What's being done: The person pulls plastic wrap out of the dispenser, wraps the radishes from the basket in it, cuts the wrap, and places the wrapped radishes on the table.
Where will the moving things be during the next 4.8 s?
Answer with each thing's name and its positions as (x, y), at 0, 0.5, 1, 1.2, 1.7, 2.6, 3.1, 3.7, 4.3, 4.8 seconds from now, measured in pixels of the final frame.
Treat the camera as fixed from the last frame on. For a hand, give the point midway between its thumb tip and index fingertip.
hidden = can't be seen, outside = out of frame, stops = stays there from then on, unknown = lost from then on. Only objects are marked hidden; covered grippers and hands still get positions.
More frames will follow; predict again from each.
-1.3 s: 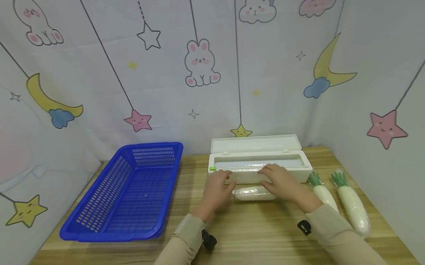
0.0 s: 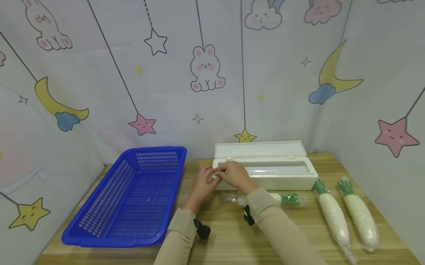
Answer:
left hand: (216, 172) (216, 171) (217, 171) (217, 171) (217, 171) (221, 178) (221, 181) (220, 186) (217, 192) (218, 194)
right hand: (212, 173) (225, 173) (297, 172) (301, 172) (306, 172) (301, 177) (298, 177) (300, 182) (301, 194) (296, 196)

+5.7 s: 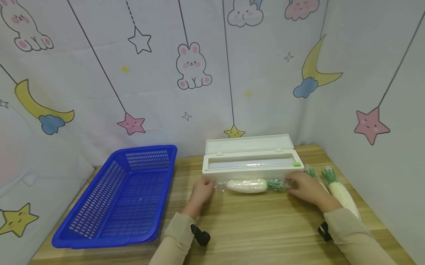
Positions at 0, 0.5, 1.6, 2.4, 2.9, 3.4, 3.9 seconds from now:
white radish in plastic wrap: (253, 185) (253, 185) (255, 211) (252, 208) (252, 206) (245, 207) (244, 209)
left hand: (211, 181) (218, 186) (217, 216) (214, 212) (214, 213) (210, 210) (208, 213)
right hand: (282, 184) (281, 182) (287, 193) (282, 196) (281, 193) (274, 196) (272, 200)

